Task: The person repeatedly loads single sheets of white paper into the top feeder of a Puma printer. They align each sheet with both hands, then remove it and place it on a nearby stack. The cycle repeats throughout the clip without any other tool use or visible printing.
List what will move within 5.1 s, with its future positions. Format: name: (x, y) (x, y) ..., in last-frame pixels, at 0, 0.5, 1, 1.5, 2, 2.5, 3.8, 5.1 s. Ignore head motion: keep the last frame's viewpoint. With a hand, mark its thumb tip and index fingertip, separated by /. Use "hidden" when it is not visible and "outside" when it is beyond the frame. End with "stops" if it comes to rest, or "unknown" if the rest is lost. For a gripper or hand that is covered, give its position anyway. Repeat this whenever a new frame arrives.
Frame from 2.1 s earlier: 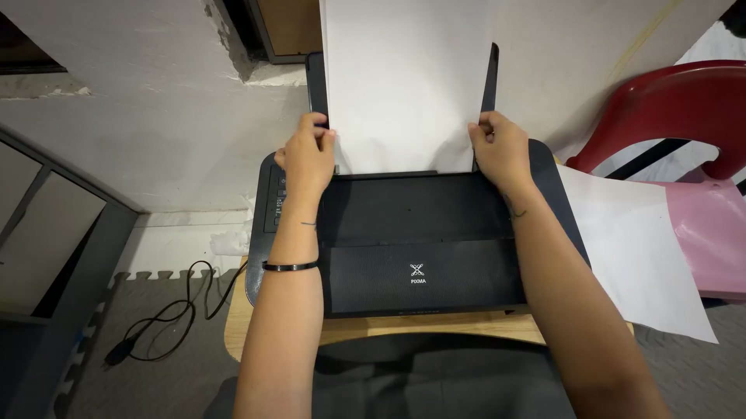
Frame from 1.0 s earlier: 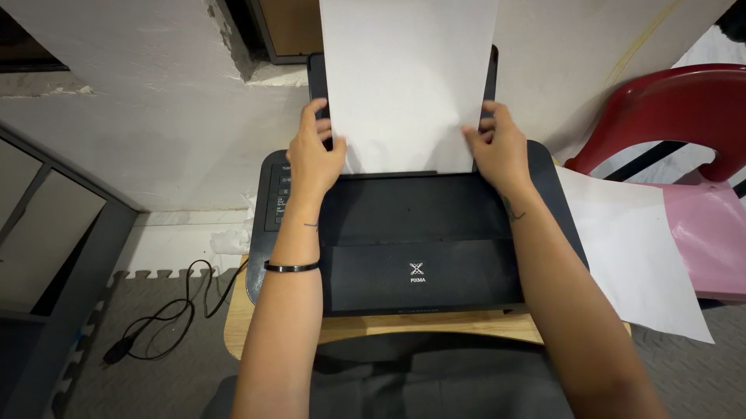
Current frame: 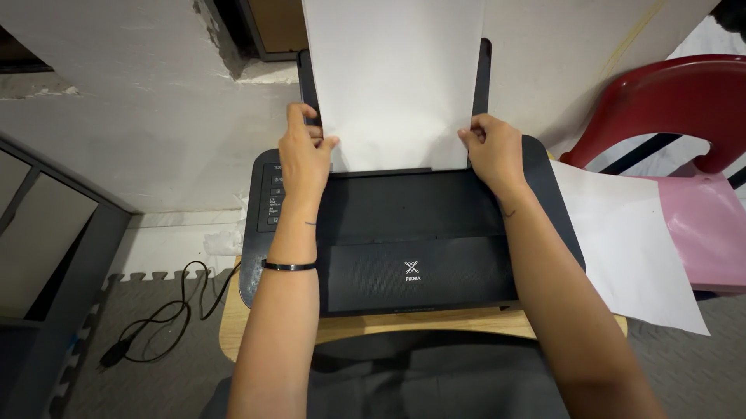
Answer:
white paper sheet: (621, 244) (621, 244) (621, 244) (621, 244) (627, 247) (636, 199) (395, 45) (394, 60)
left hand: (335, 140)/(313, 120) (339, 143)/(324, 100) (632, 211)/(632, 190) (619, 219)/(619, 205) (616, 220)/(618, 205) (636, 195)/(620, 185) (330, 126)/(326, 90) (329, 149)/(316, 125)
right hand: (460, 131)/(467, 130) (505, 125)/(507, 119) (555, 230)/(580, 213) (553, 239)/(580, 226) (558, 245)/(577, 238) (638, 189)/(641, 190) (467, 103)/(467, 100) (454, 138)/(468, 132)

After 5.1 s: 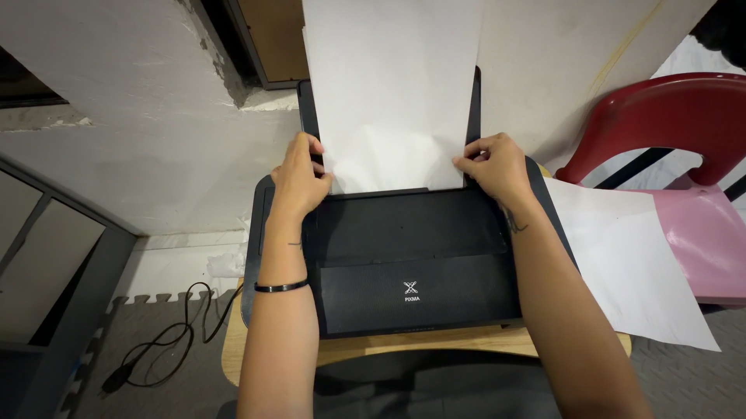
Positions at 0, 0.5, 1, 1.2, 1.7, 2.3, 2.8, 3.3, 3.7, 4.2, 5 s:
white paper sheet: (621, 262) (621, 262) (621, 262) (621, 262) (621, 262) (621, 262) (621, 262) (621, 262) (621, 262) (621, 262) (608, 233)
left hand: (331, 173)/(318, 150) (331, 159)/(317, 144) (330, 154)/(318, 143) (334, 162)/(320, 149) (361, 149)/(338, 112) (632, 244)/(639, 228) (618, 237)/(623, 233) (616, 237)/(622, 233) (614, 238)/(620, 234) (614, 239)/(622, 235) (650, 229)/(648, 213)
right hand: (454, 160)/(467, 153) (461, 141)/(472, 131) (456, 145)/(462, 145) (452, 153)/(464, 143) (551, 150)/(554, 148) (559, 264)/(584, 250) (571, 264)/(572, 260) (569, 306)/(574, 268) (580, 326)/(583, 293) (583, 328)/(590, 301) (673, 266)/(664, 265)

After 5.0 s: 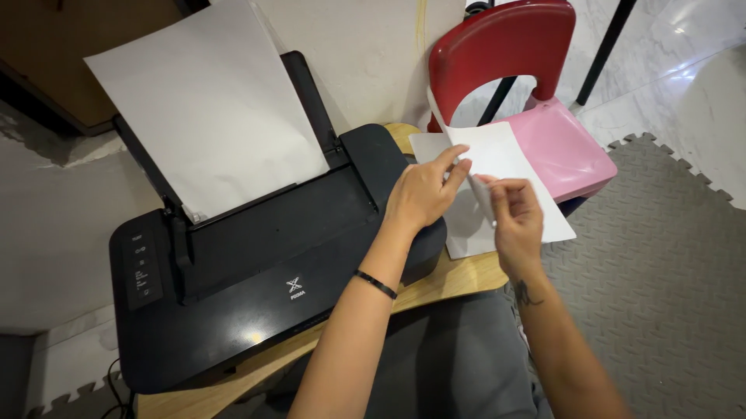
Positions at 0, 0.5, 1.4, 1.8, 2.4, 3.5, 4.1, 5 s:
white paper sheet: (469, 172) (450, 161) (452, 171) (451, 170) (451, 171) (314, 117) (207, 111) (202, 96)
left hand: (464, 165)/(463, 150) (467, 187)/(458, 168) (469, 203)/(457, 166) (464, 200)/(457, 166) (463, 197)/(455, 165) (313, 153)/(329, 138) (183, 187)/(156, 171) (176, 200)/(162, 185)
right hand: (495, 189)/(491, 190) (469, 168)/(460, 171) (464, 182)/(461, 179) (462, 182)/(454, 188) (459, 184)/(454, 189) (320, 91)/(304, 82) (283, 159)/(268, 129) (285, 150)/(276, 131)

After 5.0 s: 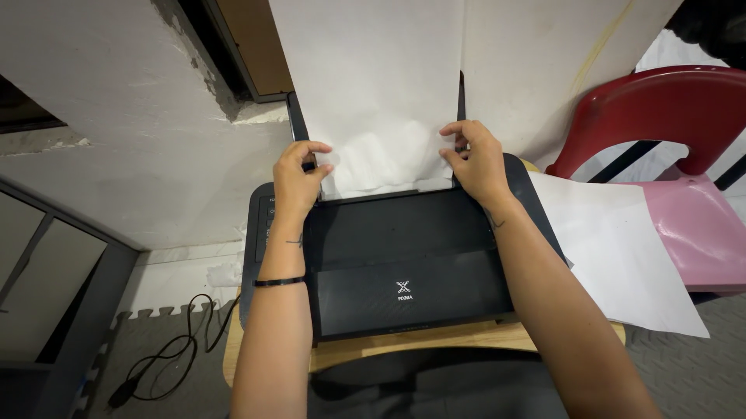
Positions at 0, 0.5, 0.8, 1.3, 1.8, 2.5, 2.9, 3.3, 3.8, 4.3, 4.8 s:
white paper sheet: (375, 84) (366, 106) (370, 110) (373, 110) (373, 107) (375, 110) (376, 112) (386, 95) stops
white paper sheet: (608, 251) (608, 251) (608, 251) (608, 251) (608, 251) (608, 251) (608, 251) (608, 251) (608, 251) (578, 190) (446, 133)
left hand: (332, 168)/(328, 152) (323, 162)/(320, 155) (327, 171)/(320, 164) (315, 158)/(298, 147) (320, 157)/(311, 145) (333, 163)/(310, 145) (334, 172)/(303, 147) (347, 184)/(351, 166) (579, 228)/(590, 216) (583, 204)/(576, 208) (394, 136)/(375, 117)
right hand: (441, 153)/(443, 133) (447, 156)/(458, 140) (449, 168)/(459, 149) (441, 158)/(455, 150) (440, 154)/(450, 147) (431, 173)/(452, 164) (432, 163)/(454, 143) (497, 147)/(504, 135) (570, 308)/(580, 245) (635, 235)/(645, 232) (443, 196)/(455, 162)

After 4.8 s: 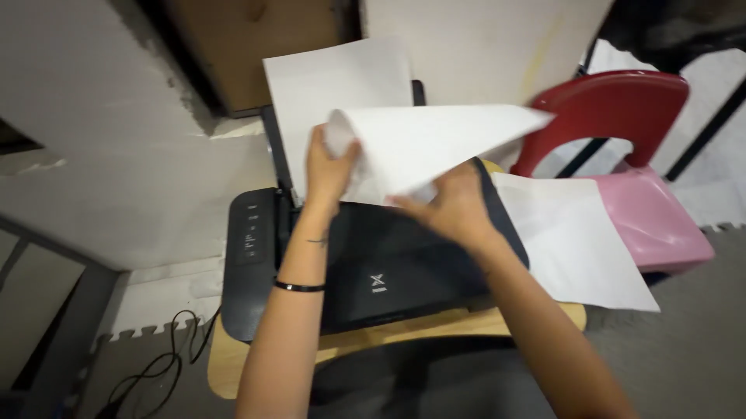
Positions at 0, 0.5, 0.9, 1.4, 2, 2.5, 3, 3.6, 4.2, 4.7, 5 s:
white paper sheet: (414, 142) (341, 159) (362, 179) (344, 101) (343, 103) (338, 107) (339, 106) (342, 110) (341, 111) (339, 110) (347, 111)
left hand: (356, 146)/(339, 130) (302, 163)/(276, 146) (299, 187)/(305, 173) (287, 155)/(271, 123) (285, 174)/(279, 143) (300, 182)/(289, 144) (297, 177)/(278, 148) (295, 190)/(289, 163) (297, 185)/(289, 172) (343, 183)/(343, 176) (354, 202)/(353, 197)
right hand: (399, 196)/(408, 164) (405, 165)/(409, 153) (415, 160)/(416, 155) (391, 148)/(400, 95) (402, 151)/(397, 127) (397, 157)/(396, 143) (401, 145)/(400, 141) (404, 156)/(402, 148) (401, 161)/(406, 151) (397, 159)/(404, 150) (400, 172)/(408, 160)

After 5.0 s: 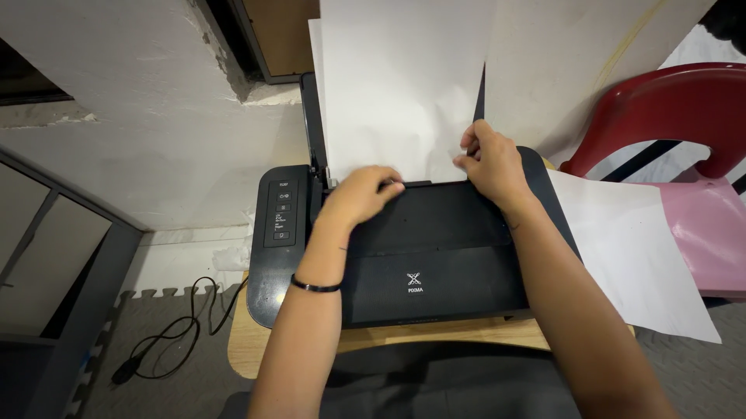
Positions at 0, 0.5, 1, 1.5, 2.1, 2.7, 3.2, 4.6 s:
white paper sheet: (403, 84) (395, 90) (398, 93) (397, 85) (392, 87) (397, 98) stops
white paper sheet: (626, 254) (626, 254) (626, 254) (626, 254) (626, 254) (626, 254) (626, 254) (647, 230)
left hand: (401, 189)/(399, 182) (324, 143)/(317, 127) (323, 149)/(326, 153) (332, 146)/(326, 145) (330, 142)/(322, 132) (348, 158)/(325, 124) (600, 243)/(604, 234) (667, 255)/(649, 213)
right hand: (456, 160)/(468, 147) (456, 157)/(467, 140) (477, 121)/(470, 129) (460, 140)/(464, 140) (463, 129)/(466, 129) (498, 133)/(506, 123) (575, 310)/(583, 279) (682, 241)/(675, 240)

